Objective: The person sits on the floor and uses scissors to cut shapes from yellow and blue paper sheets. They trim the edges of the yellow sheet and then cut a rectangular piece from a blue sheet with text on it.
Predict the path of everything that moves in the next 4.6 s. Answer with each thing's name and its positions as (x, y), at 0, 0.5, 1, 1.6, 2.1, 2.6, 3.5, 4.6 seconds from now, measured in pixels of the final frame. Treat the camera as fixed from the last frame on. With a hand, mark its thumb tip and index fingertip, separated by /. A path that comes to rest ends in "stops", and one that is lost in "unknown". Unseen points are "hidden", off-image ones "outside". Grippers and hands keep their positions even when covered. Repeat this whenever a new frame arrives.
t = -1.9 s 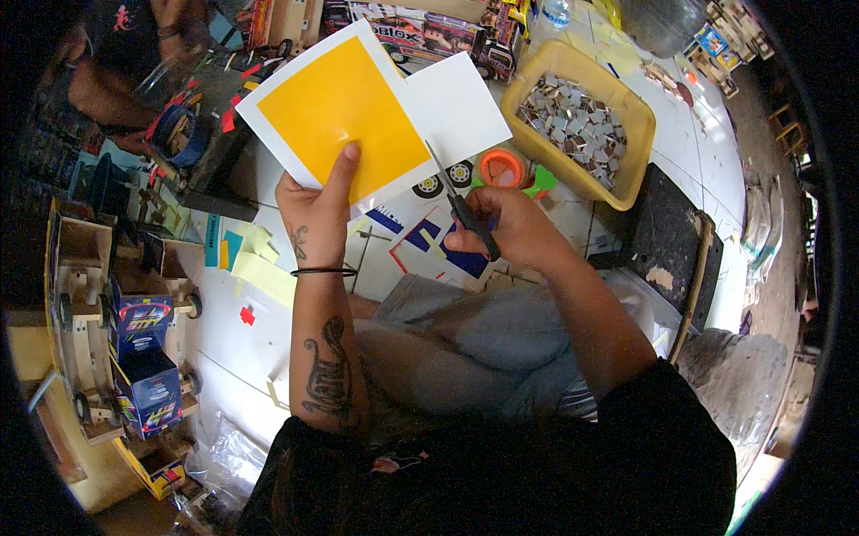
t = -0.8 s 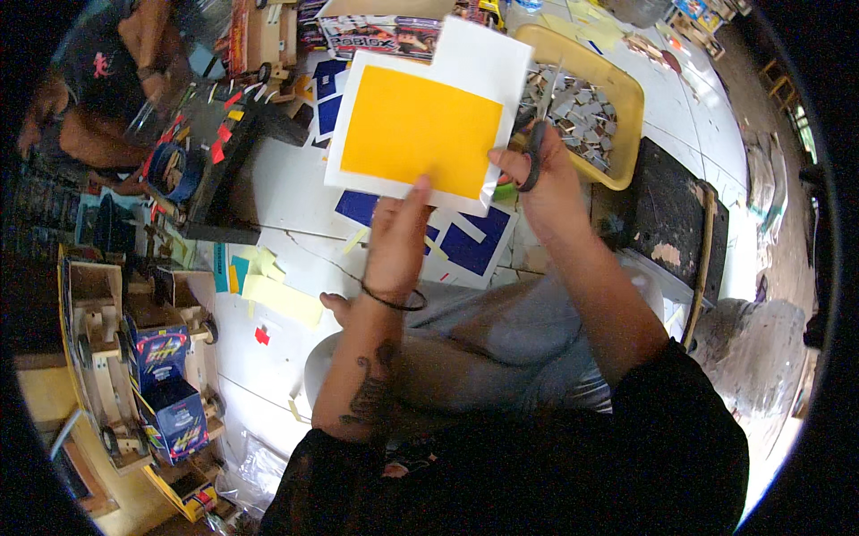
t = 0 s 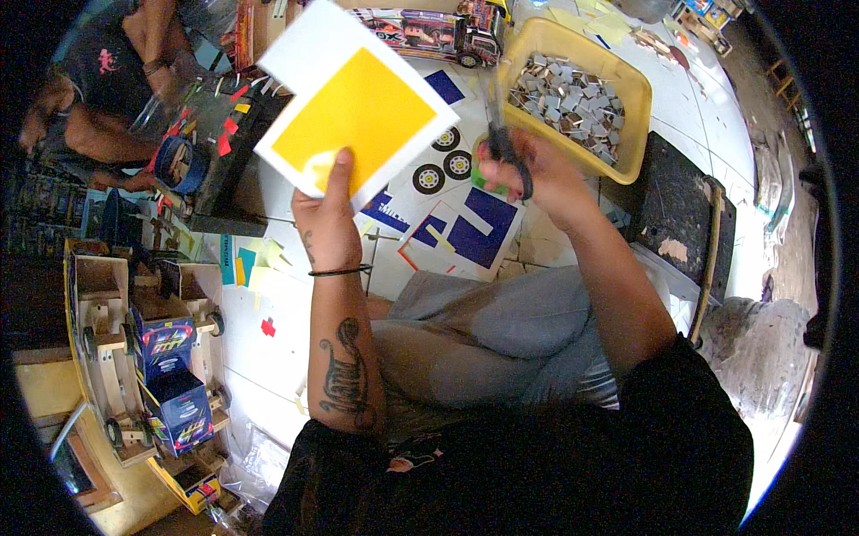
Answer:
yellow sticker sheet with white backing: (356, 123) (347, 122) (355, 122) (357, 121) (358, 121) (360, 121) (364, 120) (374, 125)
black-handled scissors: (498, 134) (471, 170) (471, 167) (470, 167) (470, 168) (473, 166) stops
right hand: (474, 171)/(489, 167) (455, 217)/(477, 194) (453, 207)/(489, 202) (455, 210)/(480, 194) (453, 211)/(482, 197) (453, 208)/(485, 196) stops

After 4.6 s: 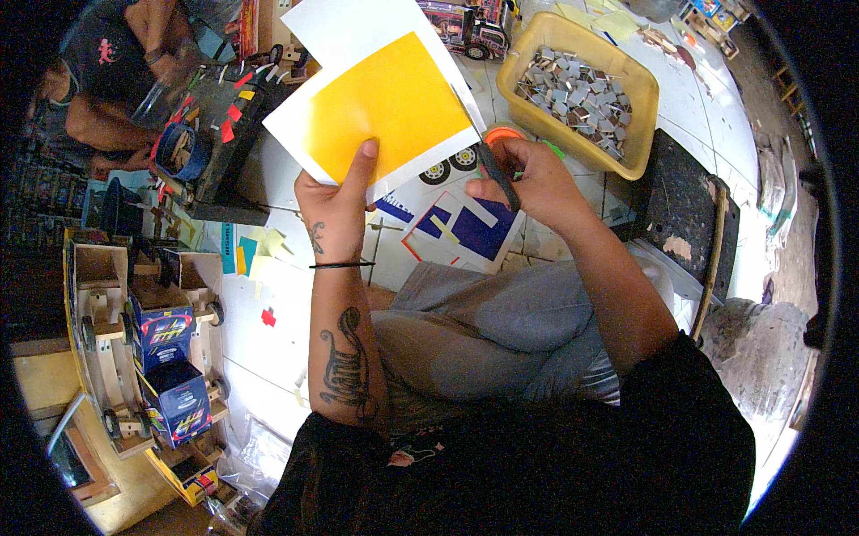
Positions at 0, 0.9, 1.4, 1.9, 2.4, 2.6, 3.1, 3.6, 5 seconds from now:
yellow sticker sheet with white backing: (383, 111) (398, 117) (422, 114) (428, 105) (435, 101) (431, 102) (420, 106) (422, 120) (350, 154)
black-handled scissors: (485, 151) (492, 153) (523, 158) (534, 145) (534, 142) (534, 141) (534, 136) hidden (473, 207)
left hand: (370, 140)/(364, 147) (385, 147)/(378, 151) (412, 146)/(405, 134) (419, 140)/(406, 127) (421, 138)/(403, 122) (419, 135)/(403, 121) (415, 137)/(405, 123) (419, 142)/(406, 132) (335, 184)/(335, 189)
right hand: (464, 192)/(494, 182) (464, 185)/(498, 180) (490, 165)/(495, 143) (508, 140)/(512, 125) (506, 144)/(509, 123) (505, 136)/(505, 121) (511, 127)/(510, 118) (500, 147)/(493, 134) (469, 246)/(483, 228)

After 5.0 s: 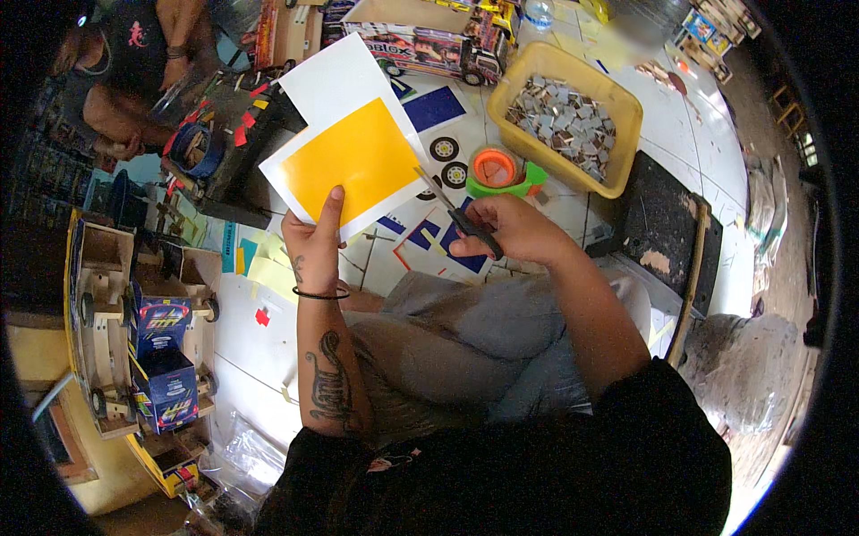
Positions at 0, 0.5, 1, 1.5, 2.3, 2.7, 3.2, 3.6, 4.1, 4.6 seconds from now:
yellow sticker sheet with white backing: (352, 163) (367, 171) (387, 171) (391, 172) (389, 172) (391, 174) (399, 179) (399, 179) (405, 183) (411, 186)
black-handled scissors: (458, 217) (460, 206) (467, 196) (469, 199) (469, 199) (470, 197) (473, 197) (474, 197) (478, 194) (478, 189)
left hand: (336, 189)/(336, 194) (348, 192)/(347, 196) (366, 195)/(363, 197) (368, 195)/(367, 192) (370, 198)/(367, 198) (373, 203)/(366, 195) (381, 201)/(377, 199) (383, 203)/(378, 202) (387, 208)/(382, 206) (393, 210)/(387, 209)
right hand: (452, 252)/(467, 238) (450, 246)/(463, 231) (445, 224)/(466, 209) (445, 224)/(466, 209) (447, 224)/(468, 211) (451, 224)/(473, 209) (457, 216)/(467, 208) (457, 214)/(476, 210) (458, 211)/(476, 207) (461, 207)/(471, 201)

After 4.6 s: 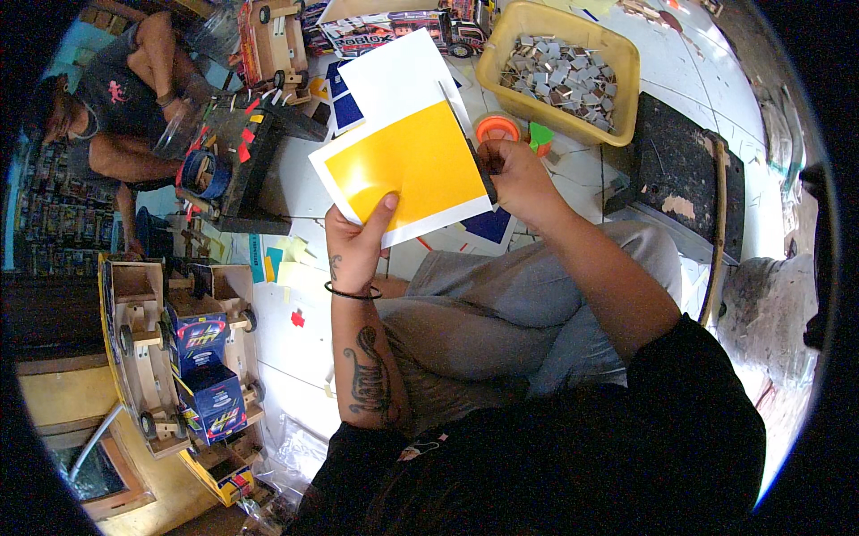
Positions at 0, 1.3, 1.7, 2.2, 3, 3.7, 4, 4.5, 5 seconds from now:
yellow sticker sheet with white backing: (407, 167) (430, 225) (383, 171) (309, 175) (328, 169) (329, 169) (330, 169) (340, 169) (351, 169)
black-handled scissors: (478, 158) (508, 123) (502, 130) (441, 221) (442, 206) (442, 202) (441, 200) (442, 194) (443, 189)
left hand: (393, 194)/(388, 194) (374, 224)/(381, 206) (361, 183)/(373, 175) (311, 190)/(311, 187) (330, 190)/(327, 183) stops
right hand: (463, 180)/(474, 172) (490, 148)/(491, 125) (465, 154)/(486, 126) (443, 259)/(457, 239) (431, 244)/(456, 226) (433, 245)/(465, 223) (433, 244)/(466, 222) (432, 238)/(468, 217) (431, 232)/(467, 214)

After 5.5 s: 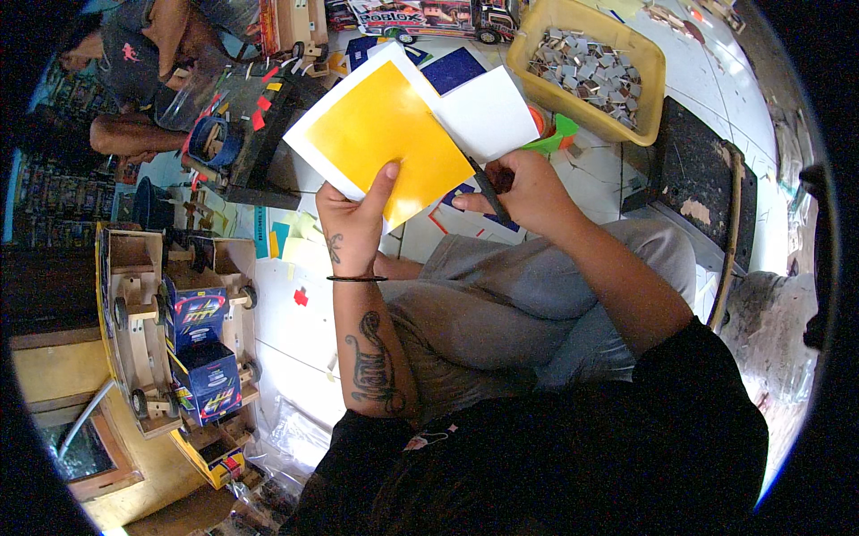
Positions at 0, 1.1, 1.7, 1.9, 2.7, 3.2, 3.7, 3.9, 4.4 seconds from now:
yellow sticker sheet with white backing: (389, 143) (409, 157) (419, 148) (419, 147) (428, 153) (437, 156) (441, 159) (441, 159) (468, 210)
black-handled scissors: (478, 170) (486, 180) (491, 172) (491, 171) (497, 169) (501, 166) (503, 165) (503, 165) (537, 109)
left hand: (392, 166)/(385, 157) (395, 166)/(398, 165) (408, 161)/(411, 158) (409, 163)/(411, 158) (422, 170)/(421, 164) (432, 175)/(430, 166) (435, 178)/(434, 168) (434, 177)/(433, 168) (447, 211)/(450, 202)
right hand: (457, 206)/(484, 192) (481, 214)/(497, 207) (470, 195)/(486, 171) (473, 194)/(489, 172) (483, 187)/(489, 170) (488, 184)/(490, 167) (486, 181)/(491, 168) (483, 183)/(491, 173) (521, 150)/(515, 119)

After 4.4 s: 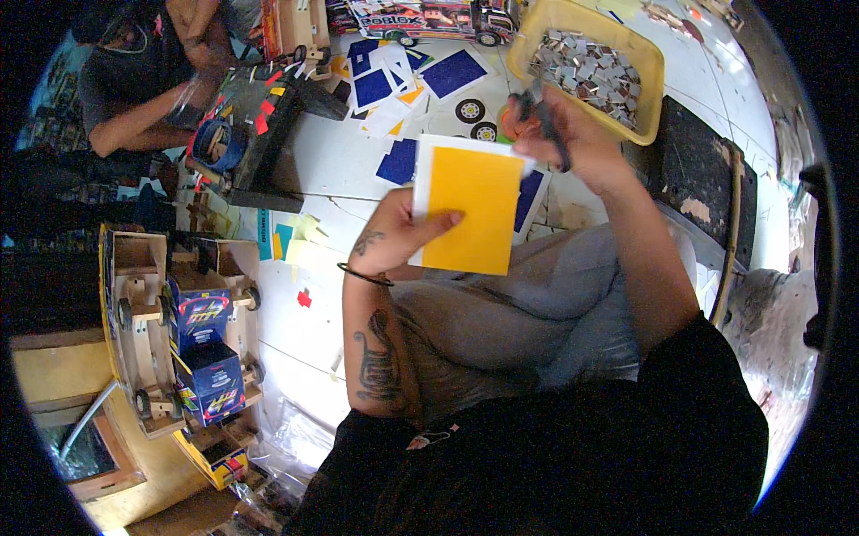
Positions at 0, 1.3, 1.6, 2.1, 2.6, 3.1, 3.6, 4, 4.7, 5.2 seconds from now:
yellow sticker sheet with white backing: (470, 210) (354, 148) (363, 147) (365, 146) (367, 145) (377, 148) (390, 151) (402, 155) (413, 160) (417, 161)
black-handled scissors: (537, 110) (467, 194) (472, 187) (471, 178) (472, 175) (473, 172) (476, 171) (485, 175) (493, 172) (495, 172)
left hand: (449, 211)/(452, 203) (326, 159)/(325, 155) (336, 156)/(336, 152) unknown
right hand: (521, 151)/(515, 120) (465, 230)/(490, 220) (463, 223)/(487, 215) (459, 219)/(491, 200) (461, 216)/(499, 199) (461, 213)/(498, 194) (458, 210)/(497, 191) (459, 207)/(497, 190) (468, 198)/(501, 183) (470, 195)/(502, 183)

